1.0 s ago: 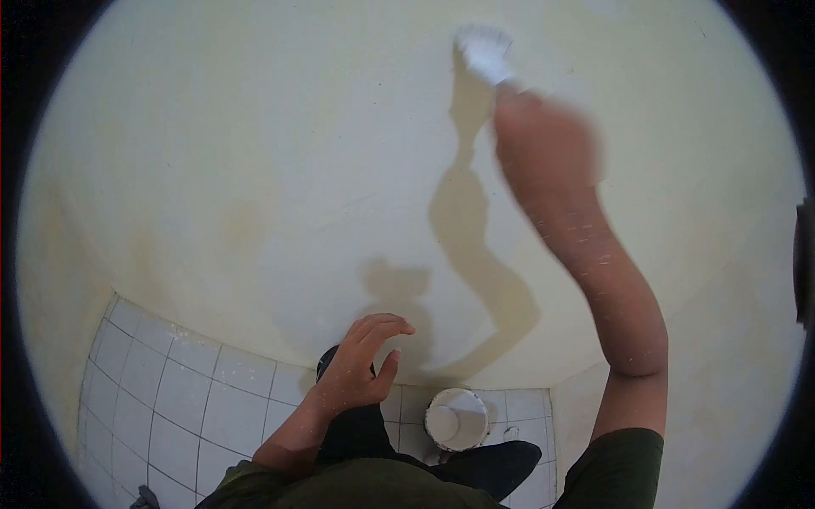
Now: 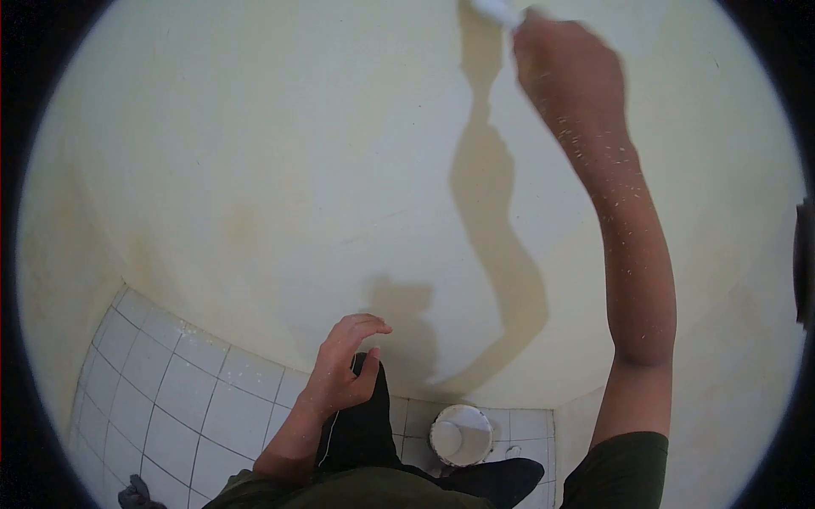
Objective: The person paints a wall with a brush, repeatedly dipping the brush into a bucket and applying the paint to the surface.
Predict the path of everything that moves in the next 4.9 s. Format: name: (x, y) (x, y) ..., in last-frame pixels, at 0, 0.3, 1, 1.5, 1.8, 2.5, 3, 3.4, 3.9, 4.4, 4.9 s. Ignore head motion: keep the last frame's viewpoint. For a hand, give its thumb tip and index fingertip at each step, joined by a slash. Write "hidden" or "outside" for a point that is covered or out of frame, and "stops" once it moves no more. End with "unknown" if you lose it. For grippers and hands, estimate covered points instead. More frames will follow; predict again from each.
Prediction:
paint-covered white paintbrush: (502, 13) (447, 148) (570, 80) (461, 353) (473, 425) (455, 435) (449, 439) (434, 442) (436, 440) (459, 436) (444, 441)
left hand: (372, 351)/(387, 330) (368, 354)/(383, 332) (423, 389)/(441, 373) (458, 394)/(465, 387) (441, 414)/(451, 405) (450, 428)/(458, 419) (450, 433)/(458, 425) (449, 432)/(456, 425) stops
right hand: (522, 42)/(528, 38) (444, 211)/(443, 209) (576, 130)/(580, 126) (473, 359)/(479, 353) (478, 420)/(484, 417) (454, 439)/(453, 444) (448, 443)/(446, 448) (431, 450)/(432, 451) (438, 442)/(435, 445) (443, 447)/(444, 451) (440, 448)/(438, 452)

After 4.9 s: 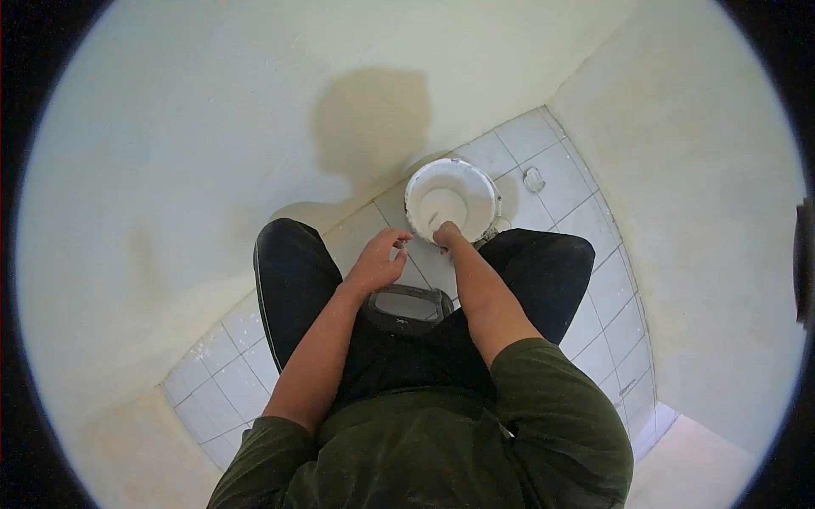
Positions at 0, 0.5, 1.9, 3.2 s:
paint-covered white paintbrush: (434, 227) (439, 217) (478, 119) hidden
left hand: (404, 252)/(408, 238) (401, 252)/(406, 238) (357, 254)/(367, 223) unknown
right hand: (436, 238)/(438, 243) (440, 243)/(444, 247) (508, 160)/(504, 173) unknown

